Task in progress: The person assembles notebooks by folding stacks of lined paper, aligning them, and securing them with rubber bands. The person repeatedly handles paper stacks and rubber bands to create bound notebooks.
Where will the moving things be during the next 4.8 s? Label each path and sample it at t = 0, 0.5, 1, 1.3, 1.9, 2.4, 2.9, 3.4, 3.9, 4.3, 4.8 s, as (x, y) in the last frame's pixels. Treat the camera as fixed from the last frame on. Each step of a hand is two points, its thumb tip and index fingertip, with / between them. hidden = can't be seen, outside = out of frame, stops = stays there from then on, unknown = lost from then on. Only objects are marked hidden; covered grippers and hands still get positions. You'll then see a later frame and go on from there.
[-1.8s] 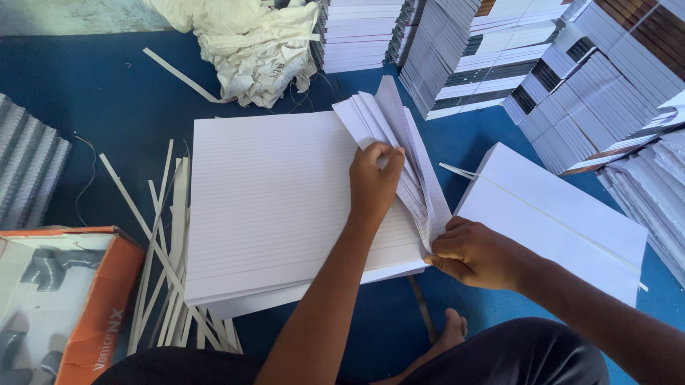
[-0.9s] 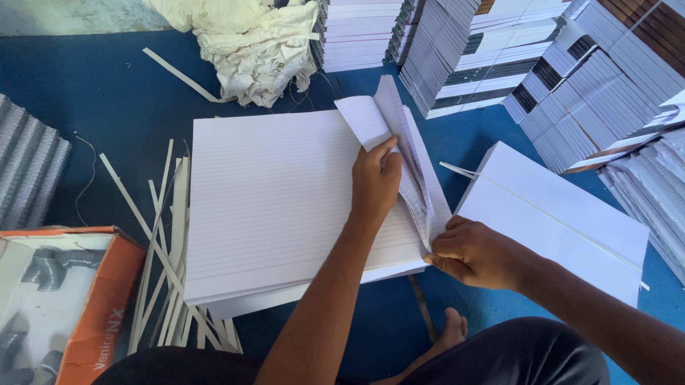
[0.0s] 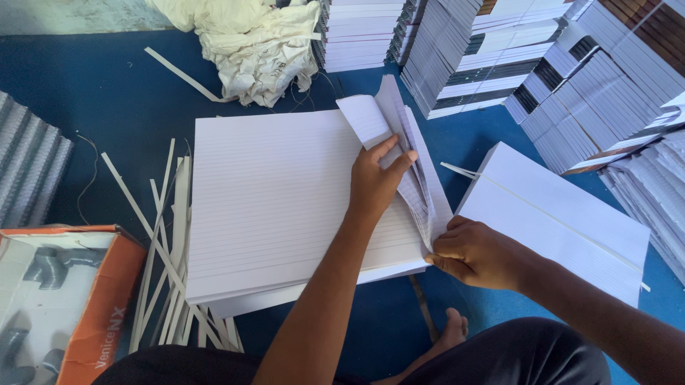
left hand: (415, 155)/(397, 138) (410, 156)/(399, 136) (404, 156)/(400, 136) (400, 159)/(384, 124) (397, 155)/(395, 136) (417, 155)/(396, 136) (412, 157)/(399, 135) (407, 158)/(399, 137) (397, 157)/(396, 125) (406, 153)/(396, 135) (417, 154)/(396, 136)

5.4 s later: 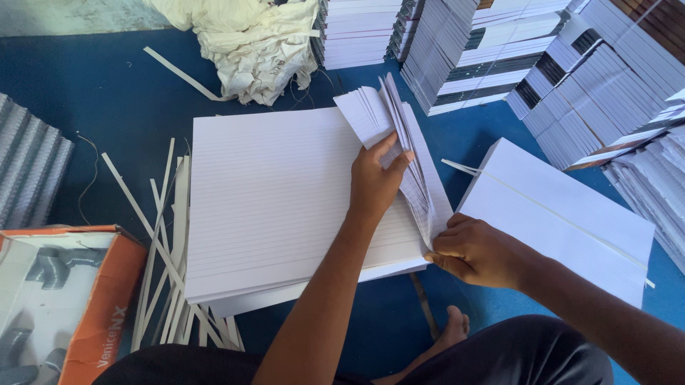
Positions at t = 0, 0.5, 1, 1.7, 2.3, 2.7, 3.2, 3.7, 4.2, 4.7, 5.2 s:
sheaf of lined paper sheets: (400, 157) (400, 157) (401, 158) (400, 157) (399, 158) (400, 158) (400, 158) (400, 158) (399, 158) (399, 158) (393, 169)
left hand: (410, 154)/(399, 133) (409, 155)/(398, 133) (406, 156)/(397, 133) (397, 160)/(384, 115) (412, 151)/(399, 138) (418, 156)/(398, 136) (415, 157)/(400, 137) (412, 158)/(402, 139) (407, 162)/(400, 137) (406, 162)/(402, 132) (401, 154)/(395, 135)

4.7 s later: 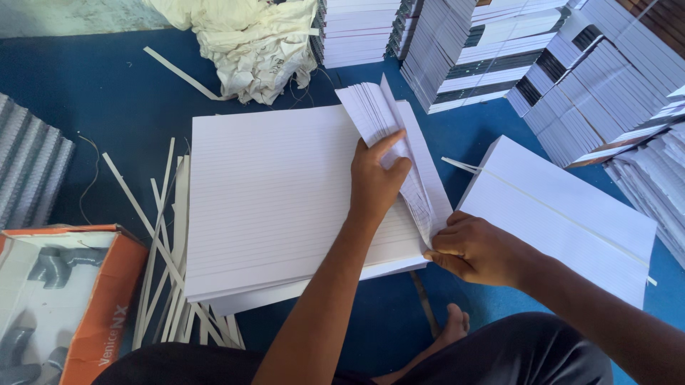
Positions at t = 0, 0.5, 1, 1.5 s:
sheaf of lined paper sheets: (398, 157) (392, 168) (363, 177) (308, 182)
left hand: (405, 161)/(401, 131) (400, 152)/(393, 133) (356, 145)/(359, 121) (280, 149)/(292, 129)
right hand: (428, 261)/(441, 259) (427, 255)/(449, 250) (405, 218)/(402, 204) (333, 239)/(344, 206)

